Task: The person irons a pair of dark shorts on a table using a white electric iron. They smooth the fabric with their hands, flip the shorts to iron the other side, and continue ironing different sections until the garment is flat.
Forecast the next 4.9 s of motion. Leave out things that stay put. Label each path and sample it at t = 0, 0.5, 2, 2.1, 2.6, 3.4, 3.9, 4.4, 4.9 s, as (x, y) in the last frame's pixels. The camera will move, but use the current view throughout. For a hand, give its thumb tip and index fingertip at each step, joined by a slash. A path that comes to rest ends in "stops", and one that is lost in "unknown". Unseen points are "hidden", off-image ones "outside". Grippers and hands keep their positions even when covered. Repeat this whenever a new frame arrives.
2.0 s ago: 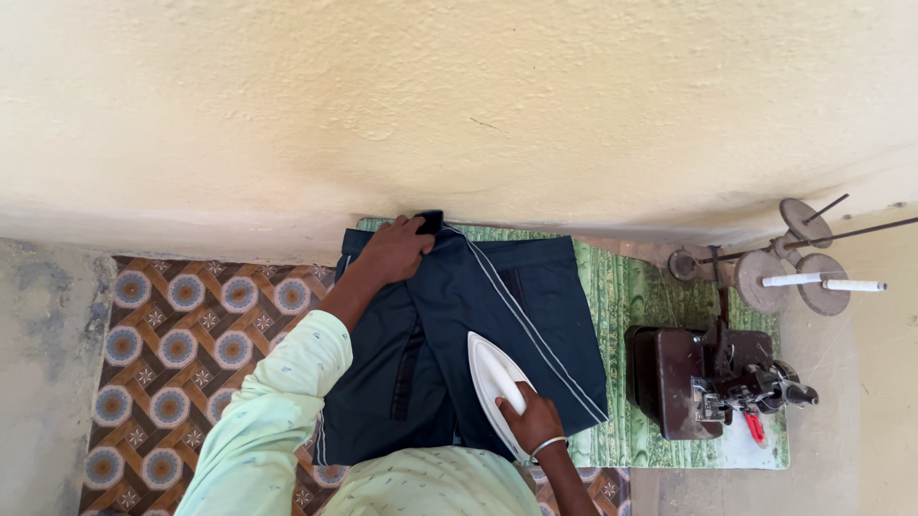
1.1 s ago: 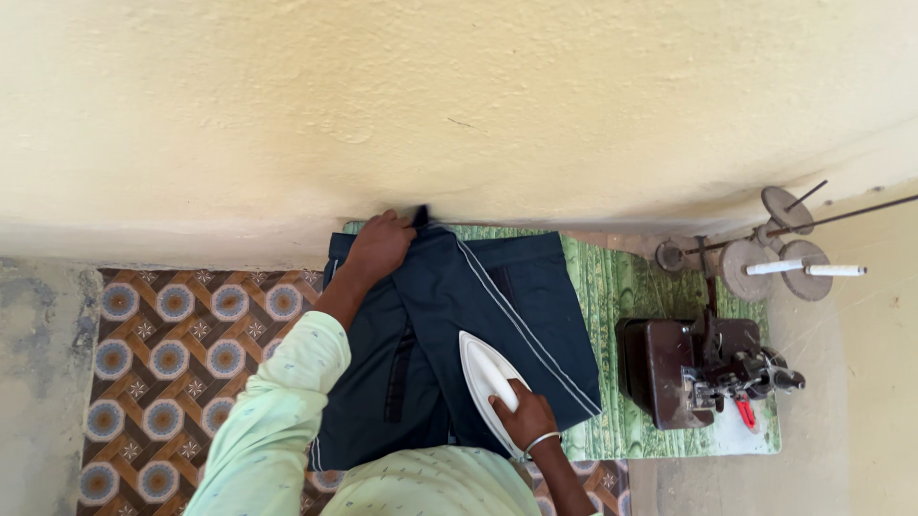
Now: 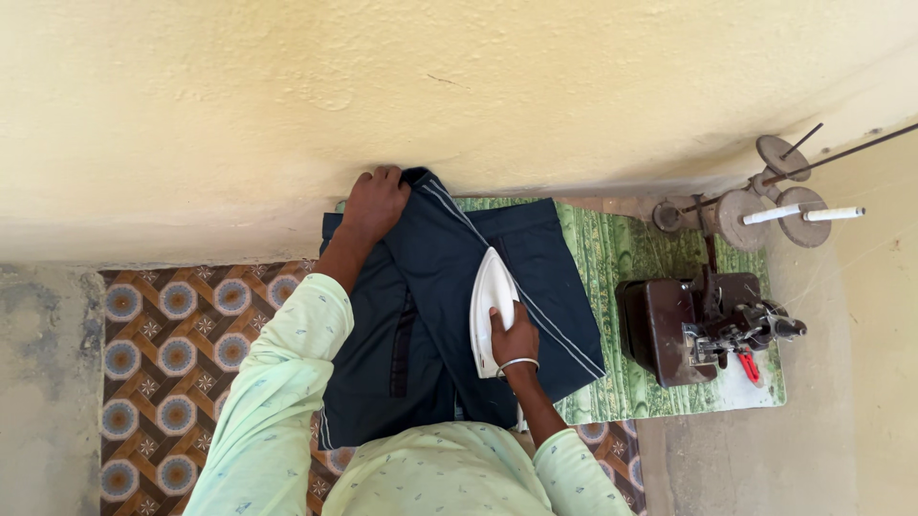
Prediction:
white electric iron: (493, 312) (473, 312) (447, 361) (440, 353) (424, 330) (488, 397) (552, 377) (539, 379) (554, 361)
left hand: (397, 196)/(396, 193) (405, 228)/(408, 205) (407, 402)/(385, 325) (407, 409)/(383, 325) (405, 413)/(381, 325) (408, 406)/(381, 317) (408, 403)/(380, 316) (407, 400)/(380, 314) (475, 394)/(470, 323)
right hand: (489, 309)/(505, 304) (480, 319)/(489, 296) (450, 376)/(453, 338) (445, 365)/(447, 328) (428, 337)/(433, 302) (499, 425)/(496, 387) (564, 396)/(573, 364) (549, 399)/(551, 371) (565, 378)/(579, 374)

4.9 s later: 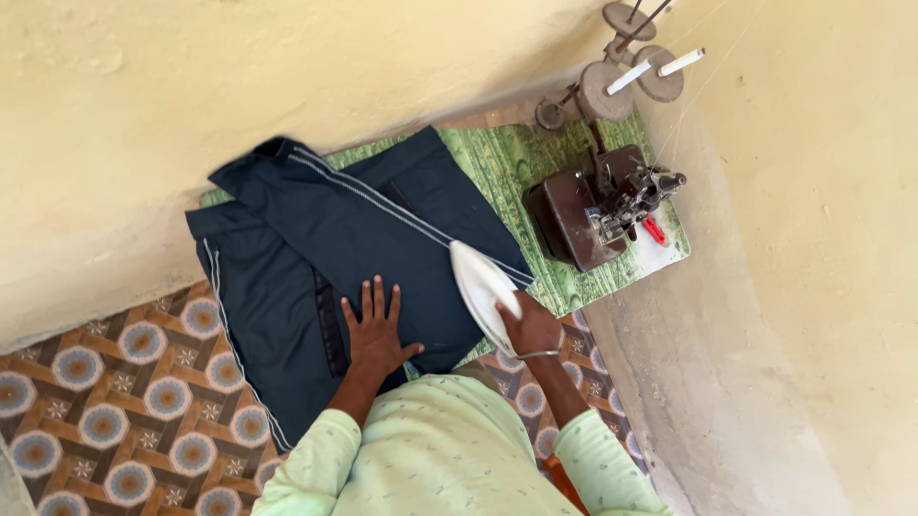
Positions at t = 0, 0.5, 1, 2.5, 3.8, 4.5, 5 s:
white electric iron: (486, 294) (496, 248) (476, 225) (432, 230) (444, 193) (468, 180) (497, 250)
right hand: (500, 306)/(513, 298) (505, 254)/(518, 241) (488, 231)/(497, 216) (434, 235)/(447, 223) (451, 183)/(462, 185) (475, 176)/(478, 171) (512, 254)/(520, 236)

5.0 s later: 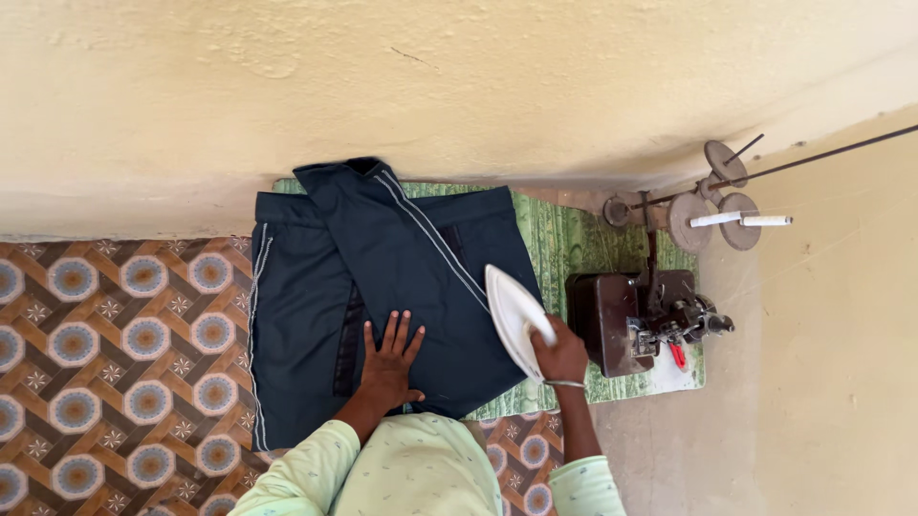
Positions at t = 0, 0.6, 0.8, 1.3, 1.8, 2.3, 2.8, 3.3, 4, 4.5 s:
white electric iron: (521, 320) (498, 295) (493, 288) (483, 282) (492, 279) (495, 272) (498, 268) (510, 267) (525, 286) (536, 312)
right hand: (534, 329)/(546, 314) (506, 292)/(521, 292) (501, 285)/(513, 285) (497, 281)/(507, 272) (502, 276)/(514, 275) (504, 264)/(512, 272) (505, 263)/(519, 267) (518, 263)/(530, 267) (535, 284)/(548, 285) (547, 313)/(558, 318)

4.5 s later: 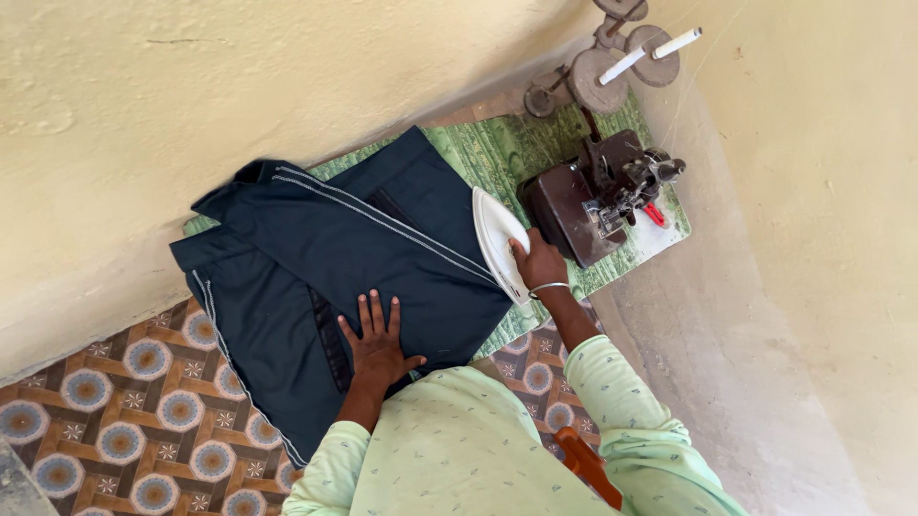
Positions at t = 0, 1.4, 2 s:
white electric iron: (502, 244) (484, 281) (468, 262)
right hand: (511, 240)/(526, 240) (488, 287)/(502, 273) (472, 262)/(485, 250)

